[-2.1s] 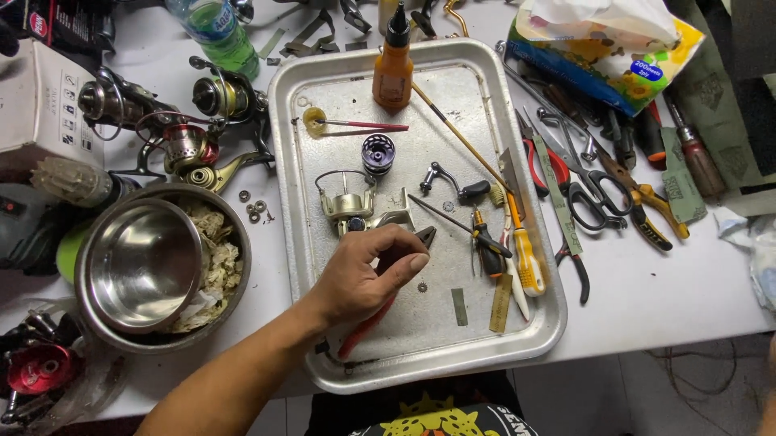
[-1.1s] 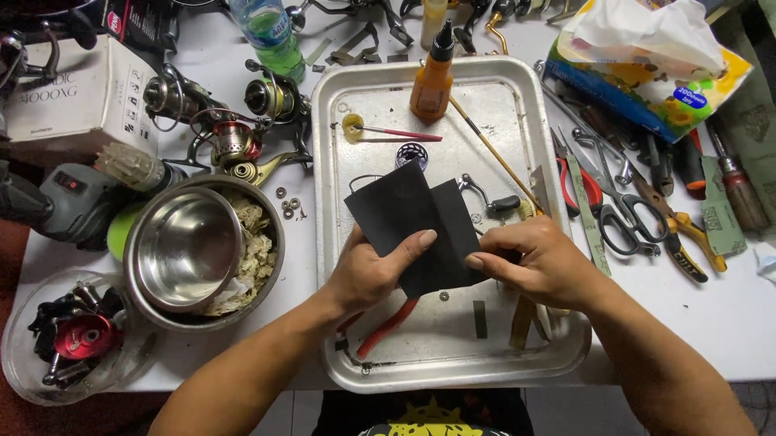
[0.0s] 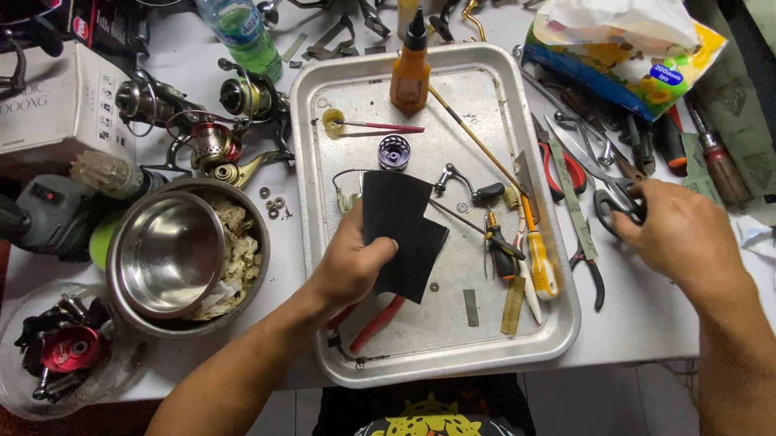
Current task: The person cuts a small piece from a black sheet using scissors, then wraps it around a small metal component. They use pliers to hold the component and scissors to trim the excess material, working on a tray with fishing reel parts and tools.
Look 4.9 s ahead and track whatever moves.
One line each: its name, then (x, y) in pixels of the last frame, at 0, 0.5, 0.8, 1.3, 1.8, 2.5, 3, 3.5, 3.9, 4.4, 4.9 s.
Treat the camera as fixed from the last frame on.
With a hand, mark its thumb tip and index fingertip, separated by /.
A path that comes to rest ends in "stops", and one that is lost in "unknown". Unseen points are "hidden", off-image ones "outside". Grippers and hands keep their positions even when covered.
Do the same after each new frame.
black sandpaper sheet: (401, 235) (404, 232) (400, 233) (402, 234) (402, 235) (403, 236) (402, 236) (401, 237) (402, 238) (411, 246) (413, 249)
black-handled scissors: (603, 178) (570, 207) (504, 200) (488, 201) (487, 198) (490, 197) stops
left hand: (394, 242)/(404, 220) (405, 231)/(410, 224) (401, 235)/(414, 220) (404, 237)/(418, 215) (402, 235)/(415, 218) (403, 235)/(414, 220) (402, 234)/(412, 225) (402, 233)/(408, 231) (402, 235)/(411, 230) (408, 241)/(418, 234) (412, 247)/(423, 237)
right hand: (616, 219)/(645, 201) (591, 261)/(590, 215) (539, 267)/(530, 203) (529, 261)/(523, 208) (522, 255)/(523, 212) (523, 249)/(520, 210) (523, 244)/(523, 208) (528, 240)/(523, 203) (529, 235)/(538, 203) (524, 243)/(531, 209) (522, 242)/(535, 209)

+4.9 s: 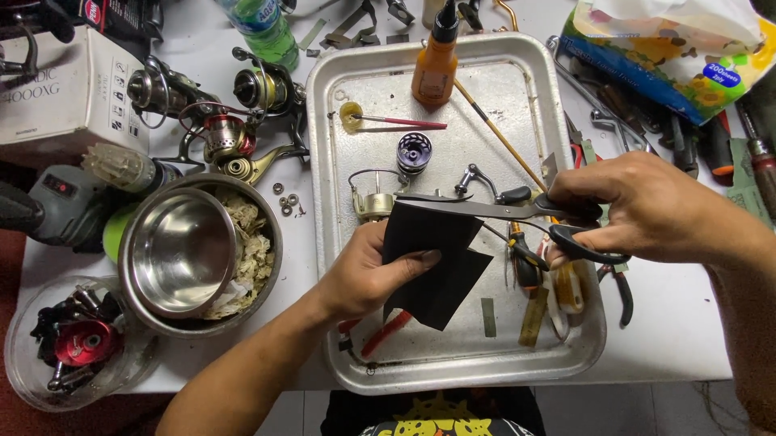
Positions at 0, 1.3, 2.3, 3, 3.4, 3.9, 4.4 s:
black sandpaper sheet: (434, 260) (446, 274) (507, 207) (635, 165) stops
black-handled scissors: (525, 212) (582, 189) (649, 234) stops
thin sandpaper strip: hidden hidden hidden (452, 177) (456, 174) (460, 216) (509, 219)
left hand: (433, 259)/(445, 248) (448, 274)/(450, 268) (507, 209)/(509, 178) (414, 185)/(405, 204) (423, 185)/(413, 198) (454, 235)/(446, 222) (462, 288)/(440, 284)
right hand: (552, 255)/(567, 219) (583, 232)/(595, 209) (559, 219)/(546, 174) (547, 141)/(566, 96) (499, 151)/(508, 127) (469, 231)/(471, 215) (521, 225)/(510, 224)

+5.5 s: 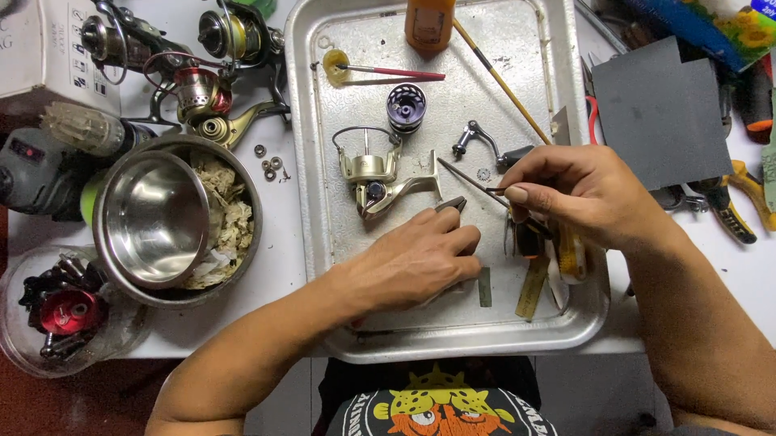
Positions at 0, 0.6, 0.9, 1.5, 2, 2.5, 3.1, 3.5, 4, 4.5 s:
thin sandpaper strip: (498, 190) (490, 182) (459, 176) (439, 174) (432, 179) (436, 184) (440, 175) (431, 182) (430, 185) (423, 177)
small metal ring bearing: hidden (446, 185) (436, 179) (423, 185) (430, 184) (429, 184) (419, 170) (425, 179) (427, 185) (418, 178)
left hand: (469, 272)/(467, 269) (443, 197)/(447, 184) (433, 189)/(440, 170) (421, 194)/(424, 177) (425, 196)/(428, 180) (421, 197)/(424, 176) (416, 180)/(415, 166) (419, 189)/(413, 179) (425, 195)/(416, 188) (413, 189)/(407, 180)
right hand: (511, 193)/(502, 192) (504, 191)/(496, 185) (470, 185)/(468, 171) (445, 184)/(447, 175) (443, 189)/(438, 180) (443, 194)/(441, 181) (441, 183)/(452, 183) (433, 189)/(450, 192) (430, 191)/(449, 195) (426, 191)/(432, 184)

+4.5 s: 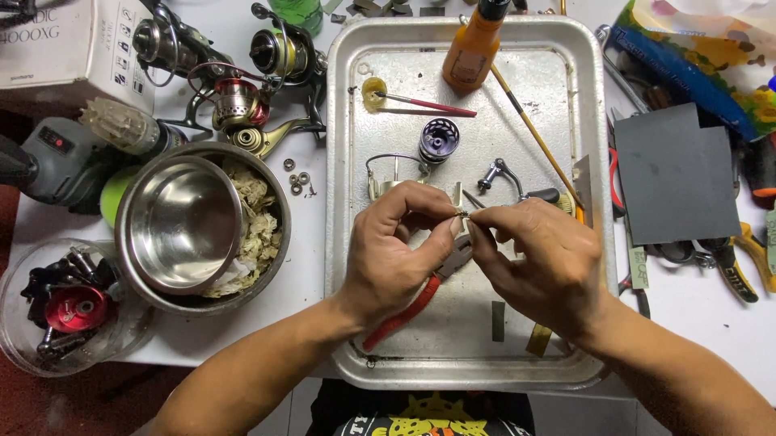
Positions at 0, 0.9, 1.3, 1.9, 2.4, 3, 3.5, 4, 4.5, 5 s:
thin sandpaper strip: (466, 214) (478, 237) (483, 218) (475, 223) (468, 225) (478, 217) (472, 215) (475, 215) (476, 217) (480, 224)
small metal ring bearing: (461, 214) (475, 240) (471, 217) (469, 221) (464, 223) (458, 203) (465, 213) (473, 216) (474, 218) (479, 227)
left hand: (454, 225)/(451, 216) (479, 254)/(482, 226) (463, 228)/(467, 211) (464, 227)/(459, 220) (461, 230)/(454, 226) (457, 209)/(480, 193) (465, 224)/(463, 205) (467, 229)/(473, 209) (467, 231)/(476, 210) (475, 240)/(483, 220)
right hand: (466, 227)/(474, 222) (488, 244)/(479, 242) (493, 233)/(493, 216) (473, 241)/(478, 220) (469, 235)/(476, 226) (474, 230)/(483, 219) (478, 229)/(481, 220) (476, 220)/(486, 220) (482, 218)/(483, 222) (485, 226)/(490, 227)

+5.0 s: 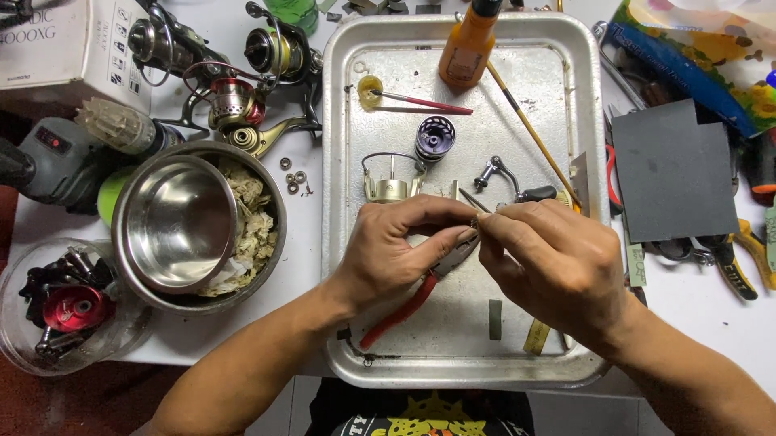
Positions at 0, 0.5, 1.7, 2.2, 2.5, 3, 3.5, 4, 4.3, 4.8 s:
thin sandpaper strip: (474, 222) (478, 229) (476, 239) (474, 228) (473, 222) (470, 219) (474, 215) (451, 195) (452, 192) (441, 196)
left hand: (469, 238)/(477, 218) (468, 242)/(476, 224) (474, 254)/(472, 229) (476, 250)/(477, 222) (461, 237)/(465, 213) (461, 228)/(461, 203) (458, 223)/(463, 215) (416, 191)/(415, 205) (417, 191)/(416, 204) (451, 218)/(452, 206)
right hand: (479, 223)/(484, 224) (482, 231)/(489, 233) (482, 241)/(479, 234) (487, 241)/(477, 232) (487, 223)/(480, 222) (483, 218)/(473, 213) (485, 223)/(484, 206) (509, 224)/(496, 218) (503, 219)/(496, 212) (486, 210)/(481, 218)

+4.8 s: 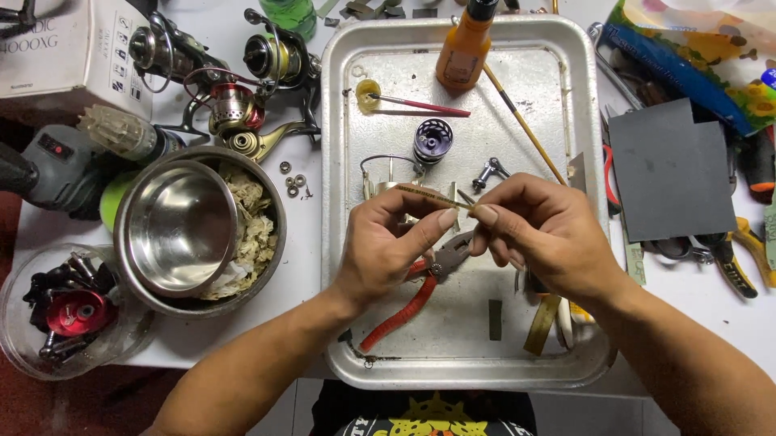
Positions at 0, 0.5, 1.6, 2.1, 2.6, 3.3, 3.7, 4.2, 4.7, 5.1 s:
black-handled scissors: (673, 247) (673, 247) (696, 250) (720, 222) (755, 181) (495, 226) (486, 226) stops
thin sandpaper strip: (436, 197) (431, 206) (431, 208) (423, 200) (406, 189) (407, 190) (410, 193) stops
left hand: (447, 219)/(448, 207) (450, 220)/(449, 211) (446, 227)/(447, 219) (442, 218)/(444, 211) (431, 210)/(438, 196) (426, 210)/(434, 199) (434, 218)/(434, 206) (436, 221)/(436, 211) stops
right hand: (481, 211)/(477, 218) (469, 217)/(468, 225) (681, 248)/(728, 182) unknown

